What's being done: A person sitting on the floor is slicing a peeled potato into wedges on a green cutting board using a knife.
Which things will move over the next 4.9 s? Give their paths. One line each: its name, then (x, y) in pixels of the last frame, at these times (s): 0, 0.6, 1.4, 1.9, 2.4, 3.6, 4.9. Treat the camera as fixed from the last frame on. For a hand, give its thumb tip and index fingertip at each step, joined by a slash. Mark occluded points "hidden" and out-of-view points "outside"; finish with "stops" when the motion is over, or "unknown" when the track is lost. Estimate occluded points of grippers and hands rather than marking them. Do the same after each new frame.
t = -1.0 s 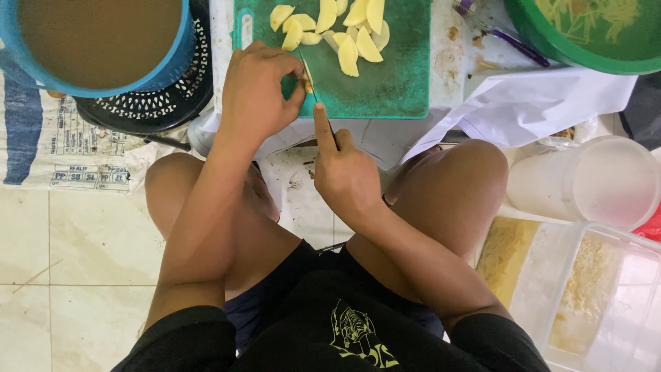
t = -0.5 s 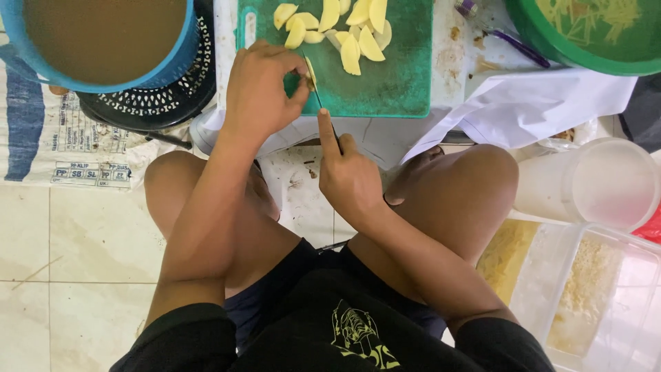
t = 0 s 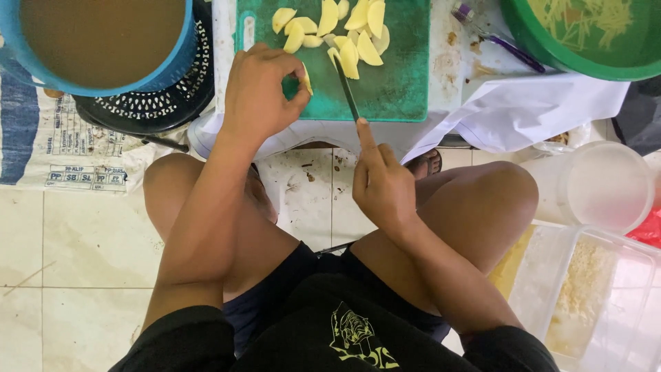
black-handled knife: (354, 112) (355, 104) (322, 106) (318, 104) (319, 112) (332, 110) (316, 106)
thin potato wedge: (336, 60) (349, 62) stops
thin potato wedge: hidden hidden hidden hidden (308, 72) (334, 65) (334, 65)
right hand: (367, 160)/(364, 121) (367, 147)/(366, 109) (335, 156)/(331, 114) (325, 160)/(327, 112) (330, 165)/(326, 123) (344, 156)/(340, 115) (328, 158)/(323, 116)

